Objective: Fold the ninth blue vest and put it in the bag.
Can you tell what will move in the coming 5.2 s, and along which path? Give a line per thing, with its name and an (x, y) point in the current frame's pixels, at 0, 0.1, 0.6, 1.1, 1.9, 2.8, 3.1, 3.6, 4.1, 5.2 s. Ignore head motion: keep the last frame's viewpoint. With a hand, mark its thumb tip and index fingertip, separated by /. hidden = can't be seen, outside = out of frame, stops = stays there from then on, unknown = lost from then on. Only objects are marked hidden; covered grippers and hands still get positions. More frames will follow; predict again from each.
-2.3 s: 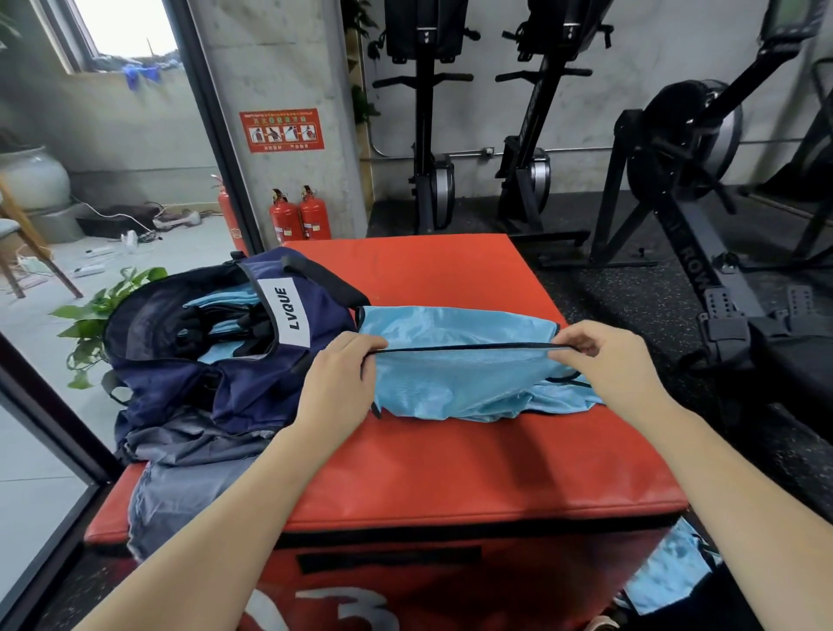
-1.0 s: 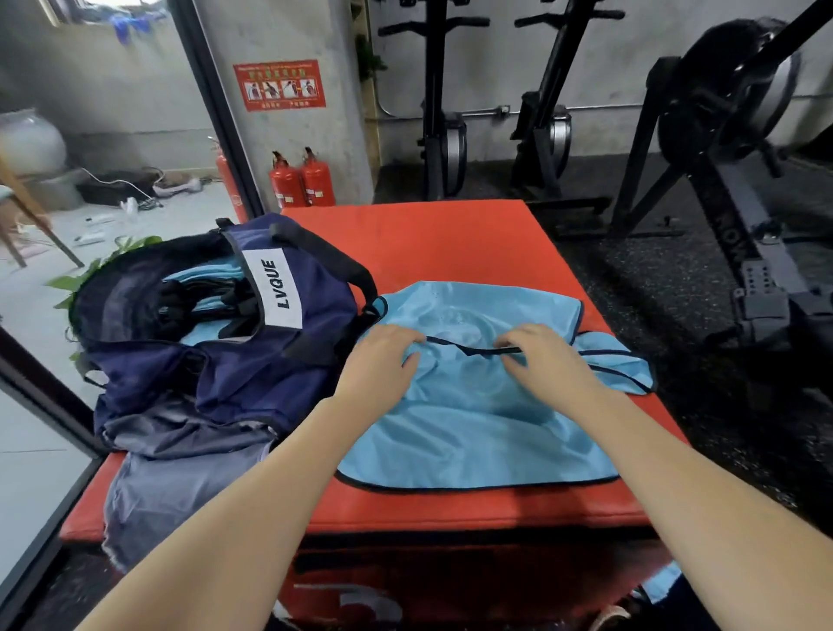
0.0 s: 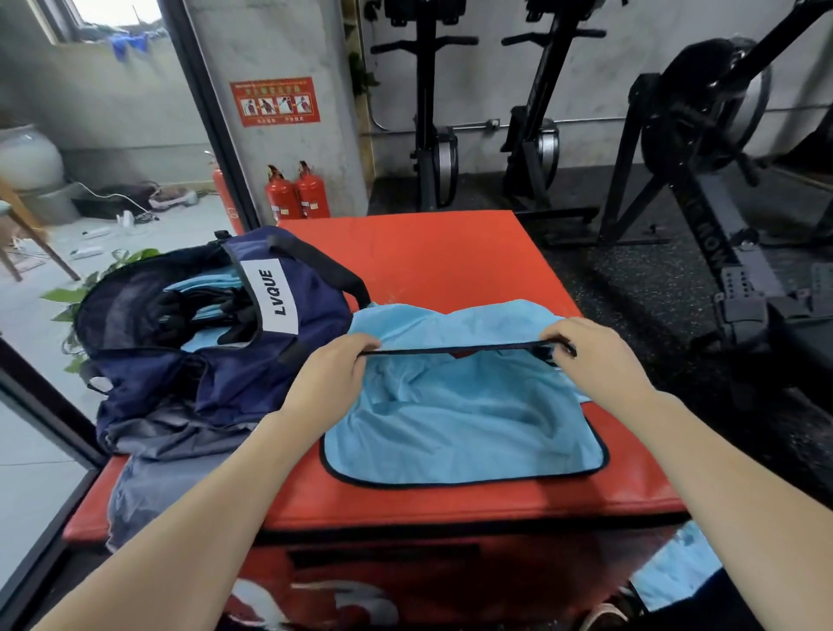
light blue vest with black trim: (462, 397) (461, 400) (467, 402) (466, 400) (472, 378) (659, 103) (591, 186) (469, 351) (466, 385) (488, 172)
left hand: (358, 355)/(375, 347) (348, 375)/(363, 372) (343, 481)/(366, 478) (349, 476)/(365, 470) (330, 430)/(346, 421) unknown
right hand: (563, 352)/(542, 341) (573, 370)/(554, 359) (584, 486)/(587, 482) (586, 470)/(571, 467) (606, 440)/(594, 438) unknown

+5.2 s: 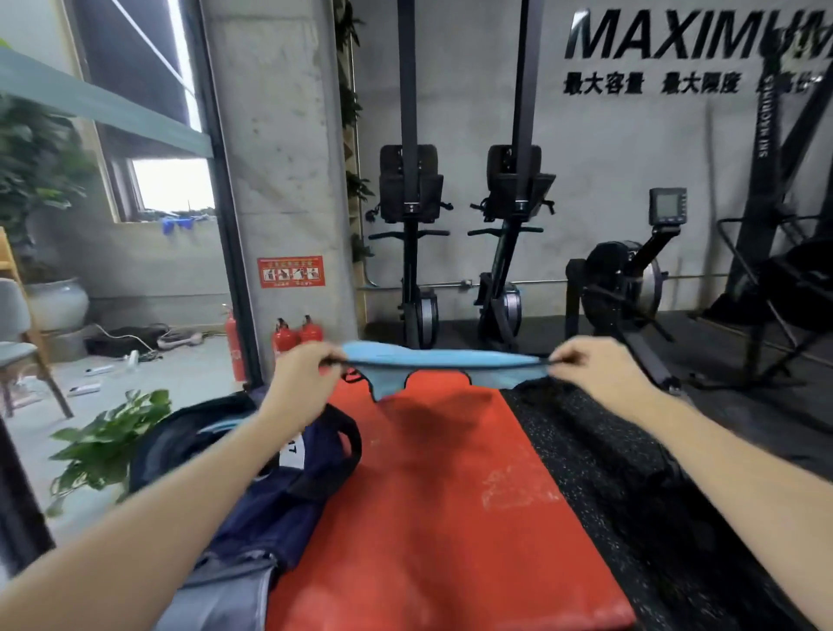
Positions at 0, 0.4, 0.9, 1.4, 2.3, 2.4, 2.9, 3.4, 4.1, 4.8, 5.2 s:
light blue vest with black trim: (440, 363) (461, 546) outside (472, 558) (462, 563) (463, 563) (463, 559) (457, 547) (453, 549) (455, 549) (462, 542)
left hand: (336, 371)/(347, 364) (326, 599)/(341, 597) (335, 580)/(354, 581) (357, 454)/(363, 455) (362, 472)/(362, 464) (360, 477)/(361, 467) (381, 480)/(378, 461) (399, 538)/(374, 509) outside outside (414, 622)/(375, 571)
right hand: (549, 375)/(550, 369) (617, 592)/(608, 589) (649, 589)/(644, 583) (556, 456)/(556, 459) (526, 472)/(531, 469) (530, 477)/(535, 473) (517, 471)/(526, 463) (525, 541)/(535, 514) (537, 597)/(545, 583) outside/(546, 597) (584, 628)/(556, 598)

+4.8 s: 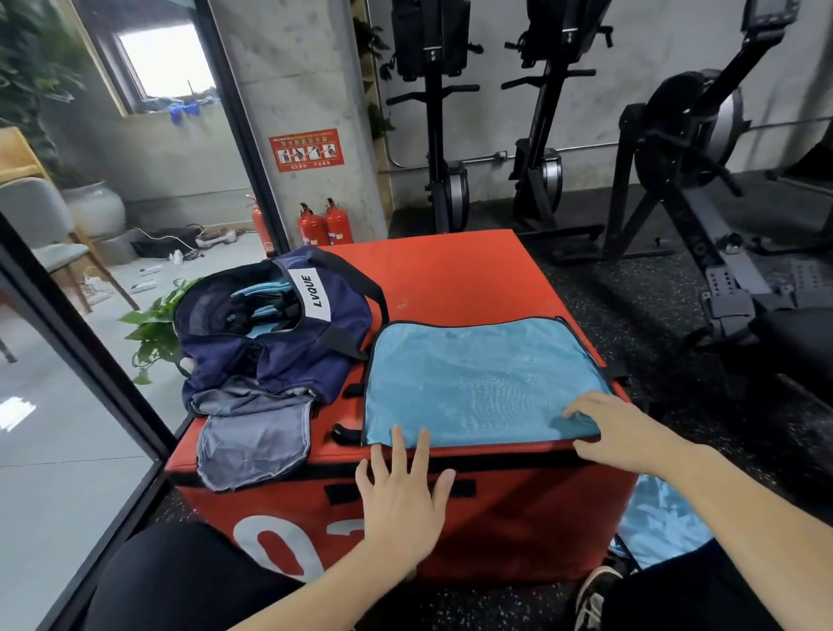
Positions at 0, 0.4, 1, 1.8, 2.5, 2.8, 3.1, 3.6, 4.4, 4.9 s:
light blue vest with black trim: (478, 384) (484, 378) (510, 343) (469, 362) (460, 369) (457, 372) (475, 401) (482, 394) (468, 401) (468, 405)
left hand: (447, 477)/(422, 449) (438, 433)/(403, 400) (438, 334)/(426, 323) (388, 382)/(401, 366) (396, 461)/(399, 432) (396, 450)/(397, 443) (395, 419)/(388, 425) (406, 336)/(404, 332) (405, 353)/(401, 330) (408, 337)/(413, 326)
right hand: (576, 445)/(564, 419) (598, 441)/(574, 420) (561, 409)/(550, 412) (385, 423)/(389, 416) (538, 453)/(532, 434) (544, 438)/(544, 434) (547, 413)/(551, 417) (521, 334)/(526, 341) (437, 341)/(454, 336) (460, 358)/(451, 326)

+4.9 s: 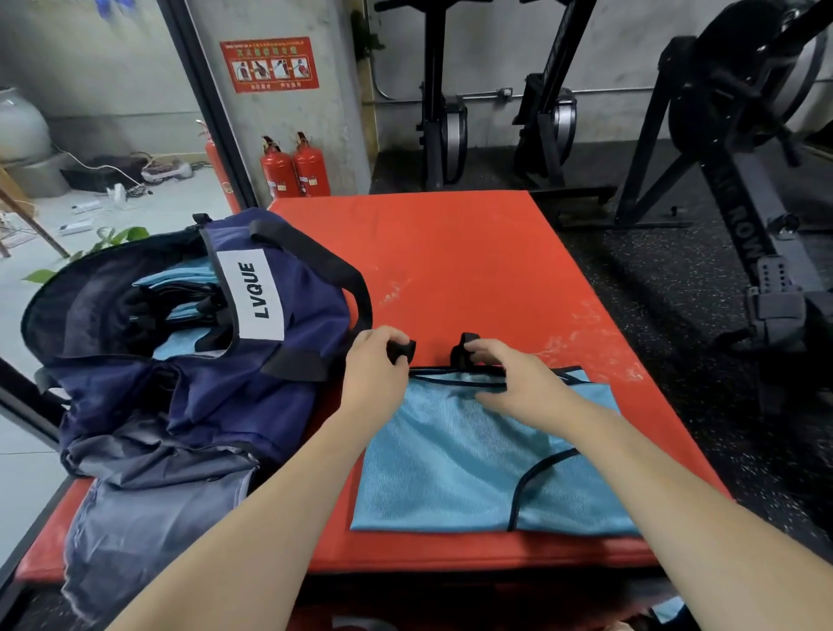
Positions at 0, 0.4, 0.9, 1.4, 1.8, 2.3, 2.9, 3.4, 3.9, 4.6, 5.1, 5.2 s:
light blue vest with black trim: (482, 455) (494, 454) (509, 453) (500, 407) (509, 401) (499, 400) (523, 446) (507, 406) (498, 411) (512, 405) (520, 389) (519, 386)
left hand: (402, 358)/(410, 343) (397, 345)/(397, 347) (449, 380)/(429, 371) (552, 377)/(543, 345) (490, 465)/(481, 432) (469, 497)/(432, 481) (452, 433)/(435, 456) (439, 363)/(441, 372) (414, 388)/(426, 356) (460, 404)/(464, 397) (457, 433)/(475, 438) (467, 436)/(475, 436)
right hand: (476, 396)/(465, 346) (516, 370)/(516, 370) (553, 382)/(549, 380) (574, 460)/(590, 460) (571, 508)/(545, 480) (549, 475)/(582, 478) (576, 426)/(610, 438) (550, 347)/(549, 343) (528, 357)/(552, 349) (544, 384)/(559, 401) (488, 471)/(502, 451) (491, 463)/(500, 453)

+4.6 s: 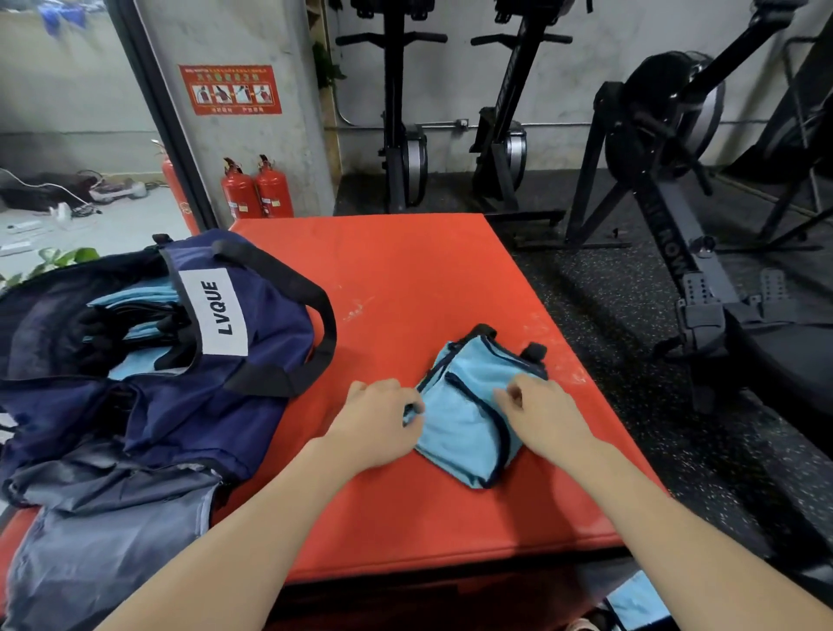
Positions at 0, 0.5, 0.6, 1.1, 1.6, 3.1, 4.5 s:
light blue vest with black trim: (469, 410) (474, 394) (474, 391) (475, 387) (479, 430) (450, 425) outside
left hand: (420, 411)/(424, 405) (417, 439)/(435, 443) (427, 440)/(434, 440) (436, 427)/(431, 425) (450, 398)/(443, 400) (421, 424)/(433, 407) outside
right hand: (497, 389)/(511, 404) (446, 471)/(460, 453) (449, 464)/(458, 455) (475, 460)/(484, 427) (513, 404)/(514, 410) (471, 417)/(459, 402) (105, 310)/(92, 299)

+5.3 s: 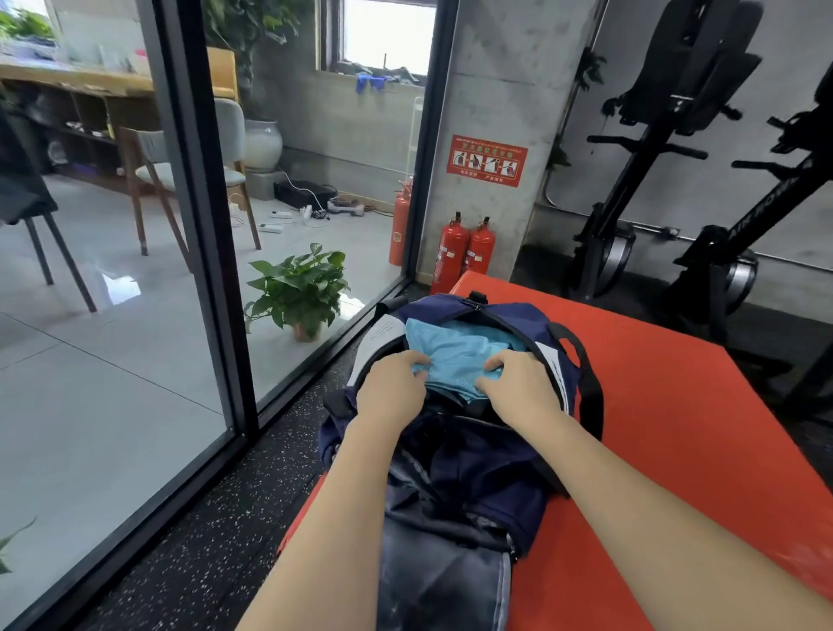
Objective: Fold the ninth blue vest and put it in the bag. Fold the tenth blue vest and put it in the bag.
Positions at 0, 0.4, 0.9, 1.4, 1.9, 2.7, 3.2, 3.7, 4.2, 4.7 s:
navy LVQUE duffel bag: (456, 427) (457, 425) (481, 341) (470, 418) (406, 355) stops
left hand: (422, 371)/(432, 359) (392, 349)/(397, 312) (421, 244)/(412, 189) (434, 323)/(426, 276) (677, 516)/(682, 462) outside outside outside outside unknown
right hand: (481, 378)/(485, 364) (504, 347)/(515, 332) (560, 236)/(576, 233) (536, 305)/(542, 319) (809, 572)/(803, 556) outside outside outside outside unknown

